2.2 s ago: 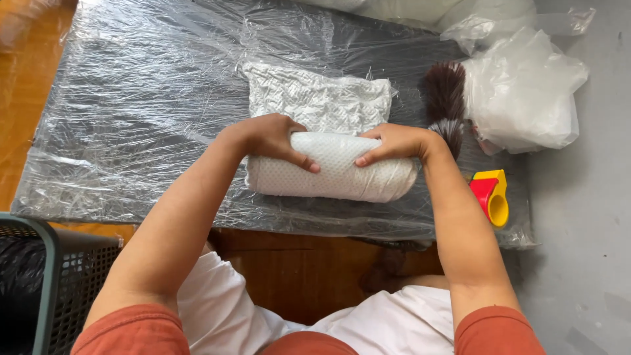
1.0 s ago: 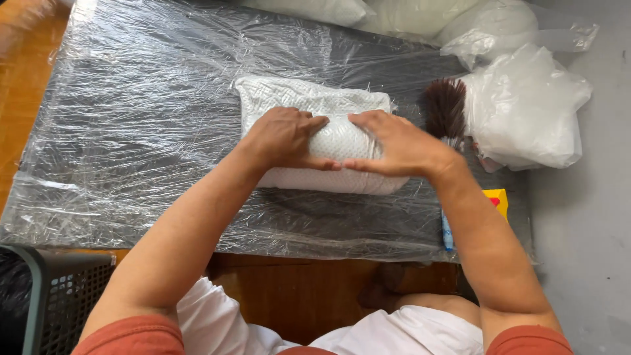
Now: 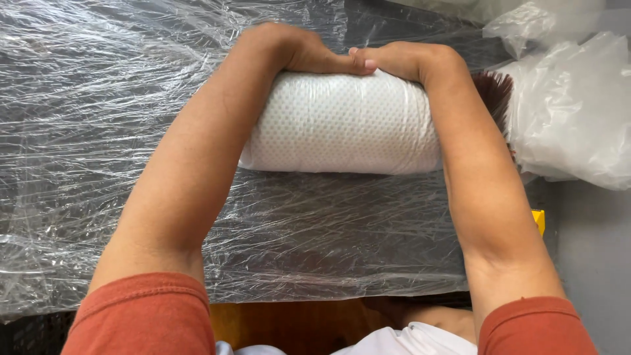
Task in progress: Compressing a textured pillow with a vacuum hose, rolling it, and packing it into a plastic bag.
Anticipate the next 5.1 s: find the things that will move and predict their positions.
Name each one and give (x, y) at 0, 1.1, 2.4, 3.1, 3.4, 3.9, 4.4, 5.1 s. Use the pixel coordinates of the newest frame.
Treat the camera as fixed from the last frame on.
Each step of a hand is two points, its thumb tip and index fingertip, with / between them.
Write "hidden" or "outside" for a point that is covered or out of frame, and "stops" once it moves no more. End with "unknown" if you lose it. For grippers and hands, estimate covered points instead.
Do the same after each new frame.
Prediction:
white textured pillow in clear wrap: (340, 123) (358, 213) (364, 233) (370, 237) (374, 245) (377, 252) (369, 234) (348, 237)
red and yellow tape dispenser: (538, 221) (538, 221) (538, 221) (538, 221) (538, 221) (514, 218) outside (408, 244)
left hand: (378, 66)/(322, 63) (330, 280)/(380, 187) (351, 251)/(359, 235) (354, 263)/(385, 244) (353, 262)/(384, 250) (352, 255)/(384, 260) (355, 249)/(380, 242) (352, 259)/(375, 252)
right hand: (344, 52)/(366, 68) (367, 242)/(380, 215) (370, 267)/(382, 246) (355, 273)/(395, 241) (470, 293)/(517, 267) (495, 224)/(514, 228) outside (418, 227)/(411, 223)

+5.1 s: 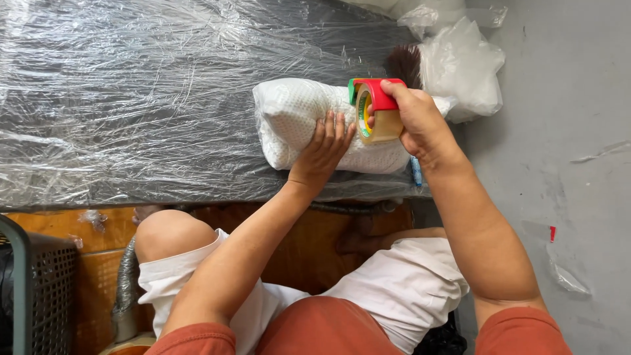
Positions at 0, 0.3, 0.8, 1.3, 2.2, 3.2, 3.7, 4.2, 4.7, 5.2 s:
white textured pillow in clear wrap: (337, 120) (341, 123) (342, 123) (343, 115) (345, 133) (342, 137) (343, 139) (343, 136) (346, 137) (345, 122)
red and yellow tape dispenser: (377, 108) (378, 110) (373, 116) (364, 173) (348, 216) (338, 231) (457, 182) (441, 151) (444, 157) (444, 157)
left hand: (341, 141)/(357, 124) (337, 142)/(350, 120) (337, 138)/(346, 115) (335, 120)/(342, 102) (339, 148)/(347, 121) (341, 181)/(348, 127) (339, 180)/(347, 127) (339, 178)/(349, 124) (340, 180)/(346, 126) (340, 162)/(334, 102)
right hand: (382, 81)/(377, 94) (381, 85)/(373, 97) (373, 106)/(372, 115) (366, 185)/(363, 182) (352, 225)/(344, 220) (337, 220)/(333, 226) (446, 193)/(454, 192) (428, 167)/(447, 159) (347, 119)/(349, 102) (355, 92)/(356, 86)

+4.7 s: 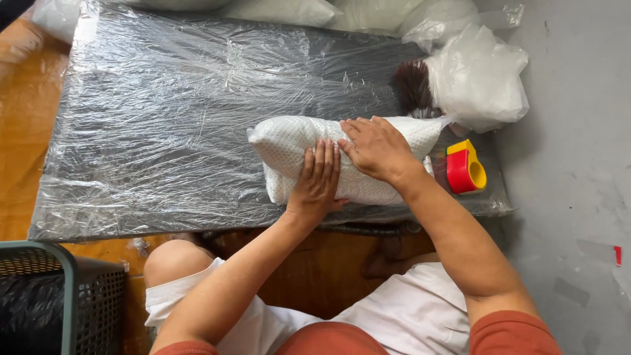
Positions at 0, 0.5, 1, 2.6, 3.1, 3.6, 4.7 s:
white textured pillow in clear wrap: (347, 158) (345, 144) (348, 134) hidden hidden (345, 173) (345, 173)
black plastic mailer bag: hidden hidden hidden (480, 321) (481, 325) (544, 320) (322, 92)
left hand: (343, 201)/(338, 149) (339, 183)/(318, 128) (330, 148)/(310, 149) unknown
right hand: (336, 142)/(341, 125) (347, 114)/(353, 108) (362, 120)/(377, 121) (462, 321)/(464, 322) (481, 322)/(479, 322) (597, 327)/(594, 327) (351, 145)/(358, 122)

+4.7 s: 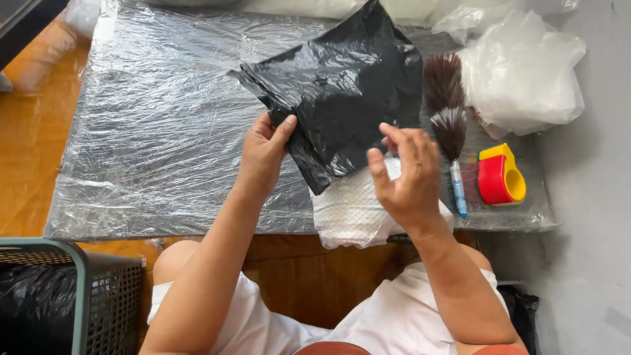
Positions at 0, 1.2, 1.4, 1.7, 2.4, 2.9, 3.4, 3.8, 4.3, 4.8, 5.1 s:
white textured pillow in clear wrap: (353, 192) (353, 192) (360, 158) (373, 162) (395, 156) (401, 257) (331, 285) (317, 272) (329, 227) (330, 218) (334, 212)
black plastic mailer bag: (340, 94) (315, 122) (269, 120) (293, 120) (258, 137) (273, 128) (267, 132) (255, 130) (274, 106) (301, 81) (317, 71)
left hand: (294, 118)/(296, 114) (241, 100)/(240, 96) (186, 91)/(181, 80) (241, 104)/(229, 104) (231, 98)/(224, 97) (278, 121)/(272, 108) (271, 148)/(270, 133) (271, 154)/(271, 139) (262, 137)/(261, 122) (266, 135)/(256, 125) (275, 140)/(271, 142)
right hand: (370, 154)/(379, 129) (369, 147)/(409, 109) (354, 175)/(398, 127) (381, 170)/(402, 137) (428, 170)/(412, 155) (399, 248)/(357, 214) (408, 297)/(341, 246) (382, 286)/(338, 225) (373, 248)/(364, 192) (365, 249)/(372, 183) (362, 248)/(379, 181)

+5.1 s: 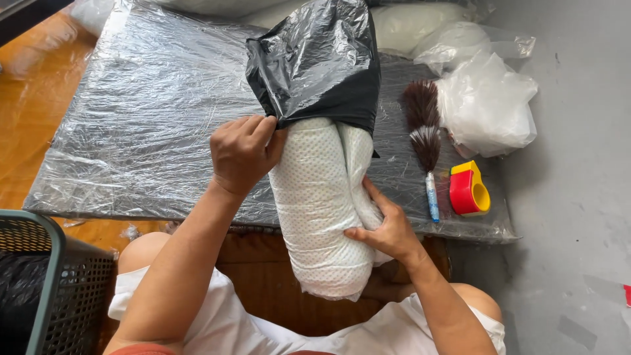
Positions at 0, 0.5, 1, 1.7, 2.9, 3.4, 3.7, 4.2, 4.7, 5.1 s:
white textured pillow in clear wrap: (323, 202) (326, 197) (317, 189) (324, 178) (321, 206) (326, 204) (325, 201) (323, 201) (322, 178) (325, 170)
black plastic mailer bag: (320, 69) (336, 71) (321, 74) (354, 67) (350, 92) (343, 90) (342, 93) (336, 98) (319, 79) (342, 87)
left hand: (277, 127)/(274, 128) (296, 127)/(296, 127) (250, 99)/(236, 68) (317, 140)/(272, 64) (315, 195)/(281, 125) (311, 172)/(270, 104) (323, 168)/(282, 109) (312, 170)/(270, 123) (295, 139)/(267, 131) (301, 118)/(276, 133)
right hand: (347, 237)/(365, 178) (342, 229)/(368, 175) (339, 240)/(375, 182) (343, 197)/(366, 152) (351, 189)/(362, 161) (367, 168)/(386, 120) (343, 168)/(358, 138) (343, 174)/(358, 143) (340, 169)/(369, 144) (320, 186)/(378, 152)

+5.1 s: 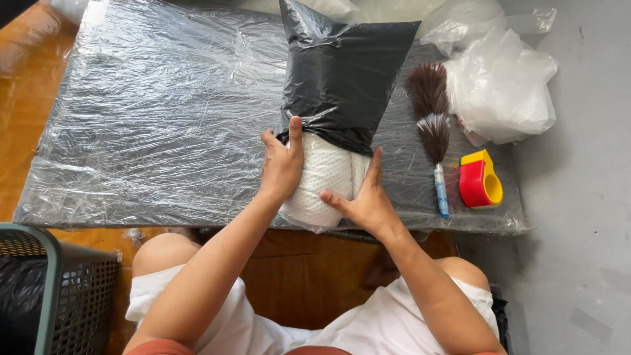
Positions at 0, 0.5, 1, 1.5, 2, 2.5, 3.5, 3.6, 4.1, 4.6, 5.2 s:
white textured pillow in clear wrap: (323, 173) (323, 161) (326, 161) (332, 162) (336, 168) (329, 175) (323, 169) stops
black plastic mailer bag: (340, 79) (341, 75) (340, 77) (334, 76) (334, 82) (334, 86) (336, 91) (337, 90) (329, 88) (320, 85) (322, 89)
left hand: (295, 117)/(271, 131) (303, 117)/(300, 116) (330, 134)/(325, 119) (327, 125)/(319, 130) (331, 154)/(327, 143) (324, 144)/(322, 129) (331, 179)/(277, 149) (332, 179)/(279, 150) (313, 153)/(275, 148) (300, 154)/(284, 163) (305, 160)/(286, 163)
right hand: (319, 190)/(381, 148) (331, 172)/(384, 139) (326, 170)/(383, 138) (316, 171)/(380, 134) (317, 173)/(378, 133) (321, 172)/(369, 135) (333, 158)/(373, 152) (332, 157)/(373, 152) (377, 161)/(369, 144) (365, 161)/(373, 146) (366, 161)/(363, 147)

